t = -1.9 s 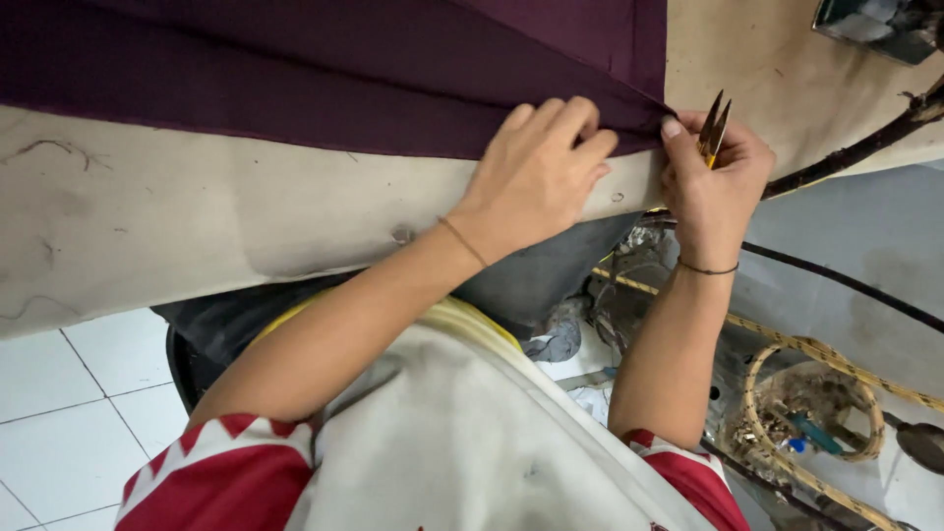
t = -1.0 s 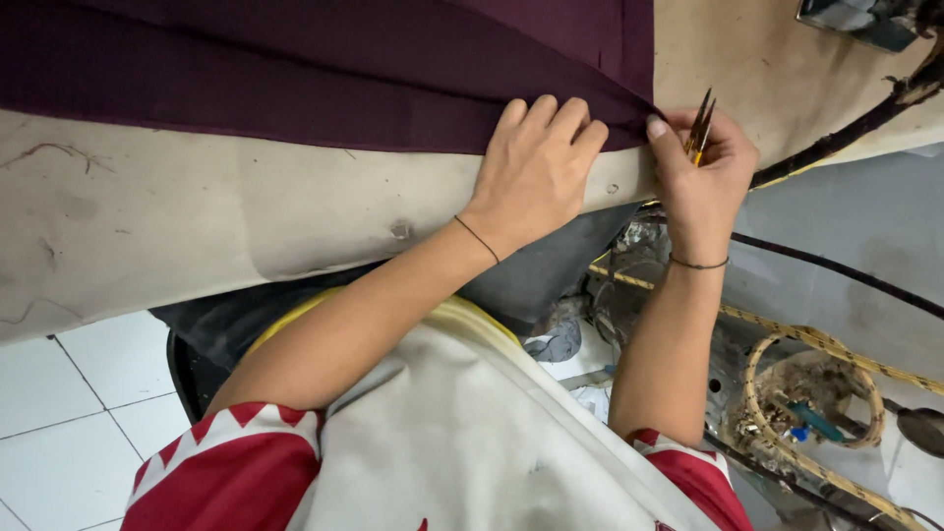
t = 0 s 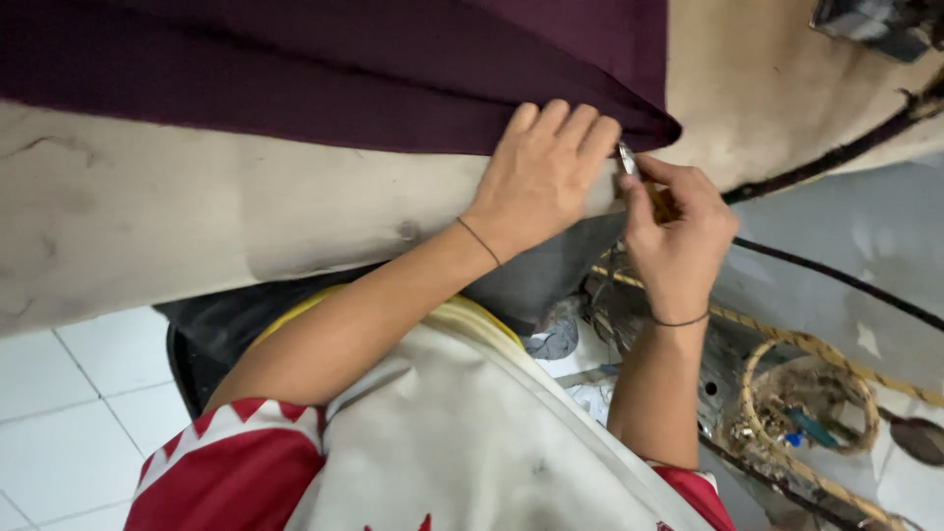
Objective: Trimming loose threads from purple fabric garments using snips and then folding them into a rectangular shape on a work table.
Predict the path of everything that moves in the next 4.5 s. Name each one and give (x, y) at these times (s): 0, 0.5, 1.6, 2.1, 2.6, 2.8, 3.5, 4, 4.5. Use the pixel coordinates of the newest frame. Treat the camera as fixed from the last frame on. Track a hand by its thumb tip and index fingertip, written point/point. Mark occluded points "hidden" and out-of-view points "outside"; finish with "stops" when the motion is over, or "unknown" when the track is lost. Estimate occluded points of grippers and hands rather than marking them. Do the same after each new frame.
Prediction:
purple garment with elastic waistband: (376, 66) (418, 25) outside outside outside outside outside outside outside
yellow thread snips: (639, 177) (655, 201) (683, 159) (716, 132) (806, 35) (801, 41) (802, 114) (792, 125) (785, 139)
left hand: (601, 154)/(597, 148) (32, 289)/(73, 311) outside outside outside outside outside outside outside
right hand: (633, 177)/(639, 164) (629, 183)/(665, 159) (643, 152)/(658, 138) (691, 124)/(715, 134) (779, 31)/(808, 27) (768, 44)/(792, 39) (785, 112)/(788, 107) (775, 122)/(772, 106) (787, 133)/(786, 99)

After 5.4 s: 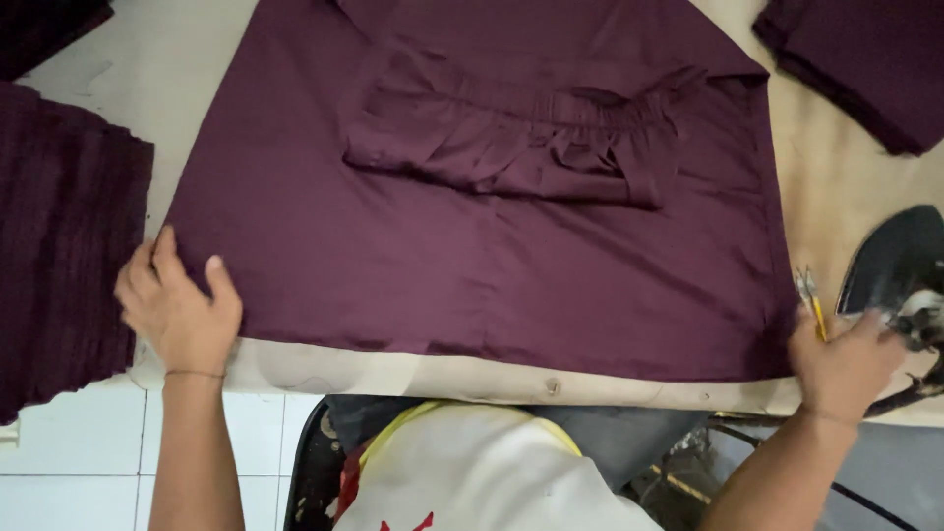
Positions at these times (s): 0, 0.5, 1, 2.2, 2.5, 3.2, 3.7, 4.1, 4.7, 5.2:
purple garment with elastic waistband: (494, 177) (501, 200) (511, 178) (458, 144) (457, 150) (563, 172) (538, 166) (478, 173) (493, 193) (492, 184)
left hand: (213, 266)/(165, 231) (179, 367)/(187, 341) outside (210, 107)/(206, 125) (219, 127)/(211, 135) (368, 47)/(343, 37) (307, 48)/(307, 35) (293, 308)/(267, 341) (357, 247)/(356, 225) (350, 20)/(356, 35)
right hand: (805, 312)/(862, 323) (769, 336)/(779, 356) (743, 330)/(765, 336) (562, 292)/(604, 251) (610, 257)/(632, 243) (737, 322)/(754, 310) (766, 246)/(770, 257) (754, 44)/(785, 9) (585, 285)/(624, 260) (678, 168)/(689, 186)

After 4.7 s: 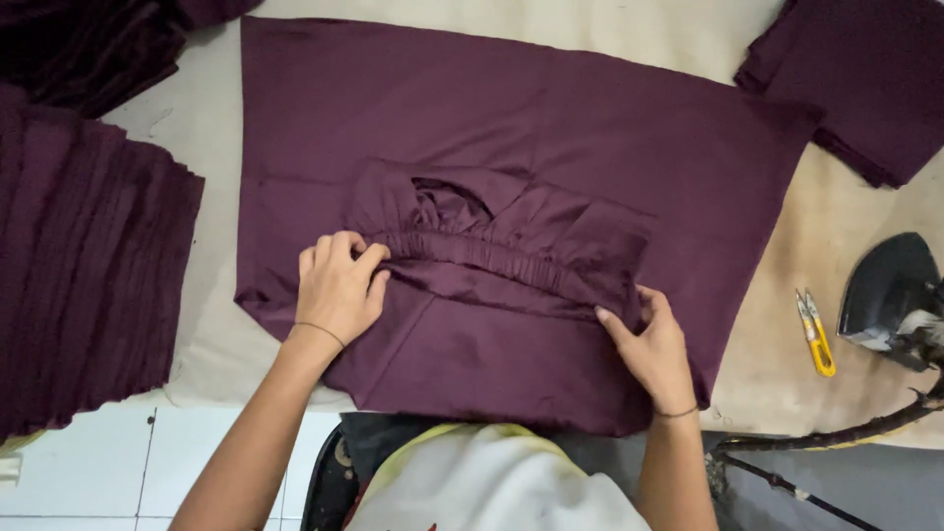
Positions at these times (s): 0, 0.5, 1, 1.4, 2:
left hand: (383, 278)/(383, 258) (390, 83)/(393, 94) (369, 292)/(340, 258) (281, 349)/(263, 336) (254, 361)/(255, 345)
right hand: (597, 313)/(632, 290) (678, 204)/(689, 220) (661, 335)/(712, 308) (683, 414)/(717, 429) (542, 283)/(528, 263)

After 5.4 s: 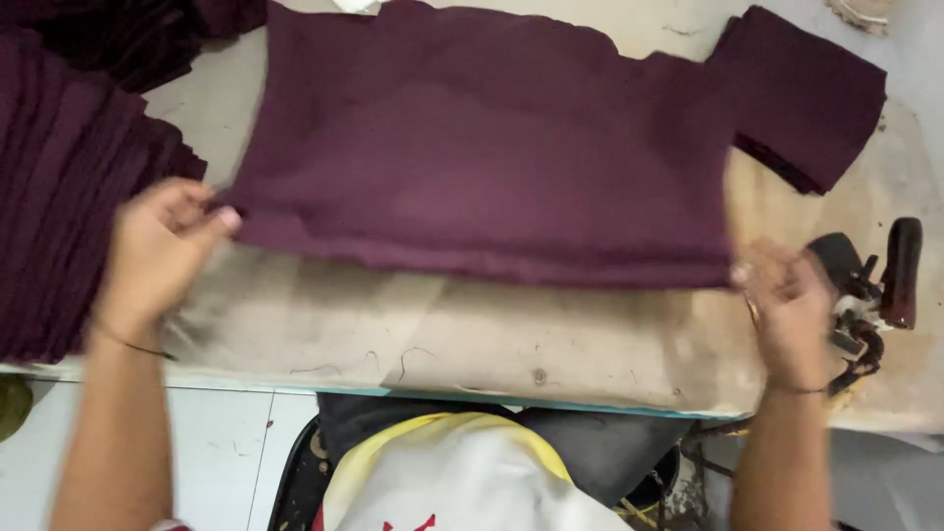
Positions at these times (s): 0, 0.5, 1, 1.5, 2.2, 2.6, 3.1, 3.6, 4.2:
purple garment with elastic waistband: (487, 155) (494, 185) (500, 191) (496, 195) (490, 217) stops
left hand: (234, 217)/(218, 199) (268, 278)/(265, 273) (257, 317)/(257, 320) (257, 321)/(252, 324) (398, 316)/(396, 280) (456, 317)/(454, 273) (324, 293)/(310, 253) (460, 309)/(459, 262) (383, 258)/(366, 215)
right hand: (743, 270)/(768, 244) (678, 332)/(684, 331) (680, 358)/(686, 360) (673, 364)/(682, 372) (561, 325)/(577, 293) (497, 313)/(520, 271) (609, 317)/(642, 284) (482, 306)/(499, 264) (617, 263)/(651, 238)

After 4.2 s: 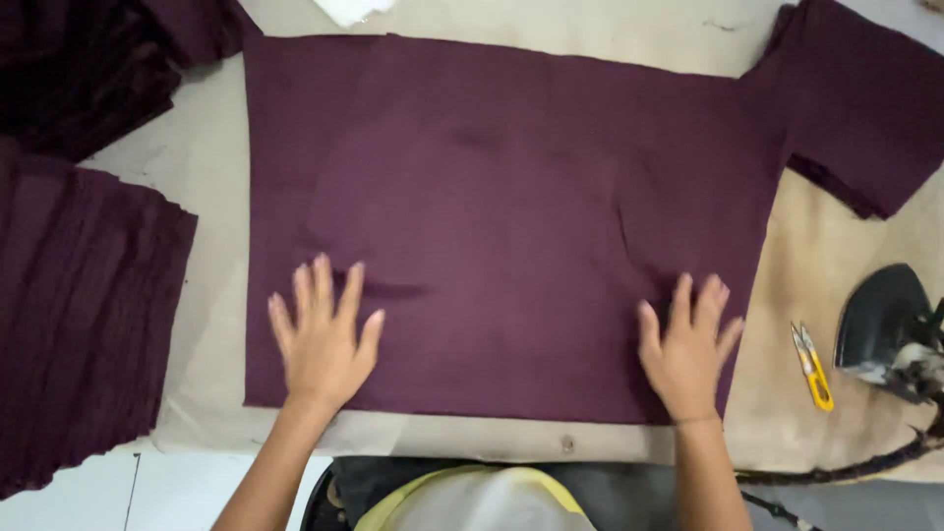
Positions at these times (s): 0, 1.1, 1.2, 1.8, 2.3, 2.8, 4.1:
left hand: (383, 316)/(362, 268) (449, 58)/(425, 31) (473, 58)/(454, 27) (458, 72)/(446, 46) (438, 42)/(419, 4) (482, 83)/(465, 50) (423, 207)/(410, 163)
right hand: (641, 308)/(680, 277) (595, 78)/(630, 65) (559, 75)/(591, 46) (598, 84)/(616, 66) (604, 60)/(632, 36) (573, 93)/(592, 63) (616, 223)/(638, 184)

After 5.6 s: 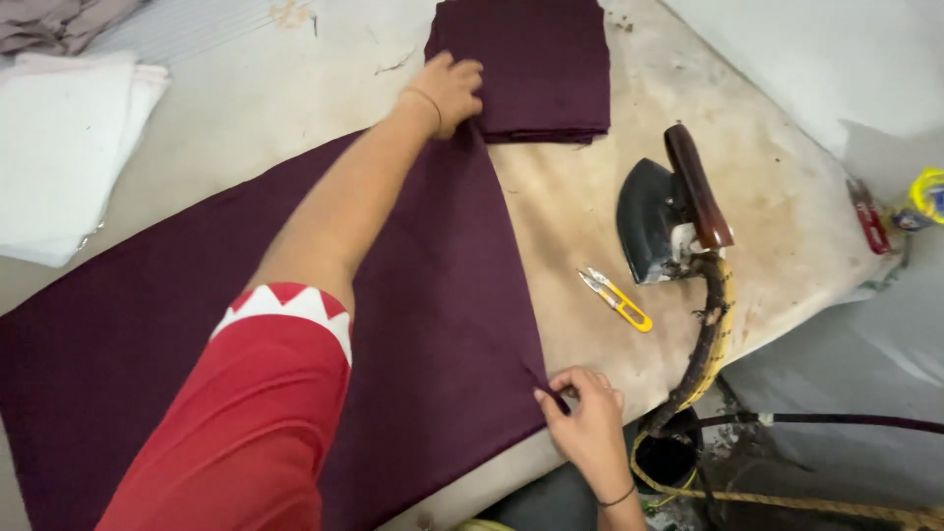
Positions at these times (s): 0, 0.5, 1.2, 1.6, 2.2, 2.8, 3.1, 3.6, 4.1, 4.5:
purple garment with elastic waistband: (361, 332) (339, 321) (249, 399) (289, 373) (247, 390) (321, 421) (329, 424) (335, 419) (332, 412) (257, 475)
right hand: (538, 396)/(553, 393) (567, 333)/(577, 318) outside (453, 427)/(468, 403) (471, 399)/(485, 406) (468, 250)/(468, 241) (470, 335)/(476, 321) (577, 328)/(580, 331) (651, 395)/(679, 386) (346, 316)/(352, 273)

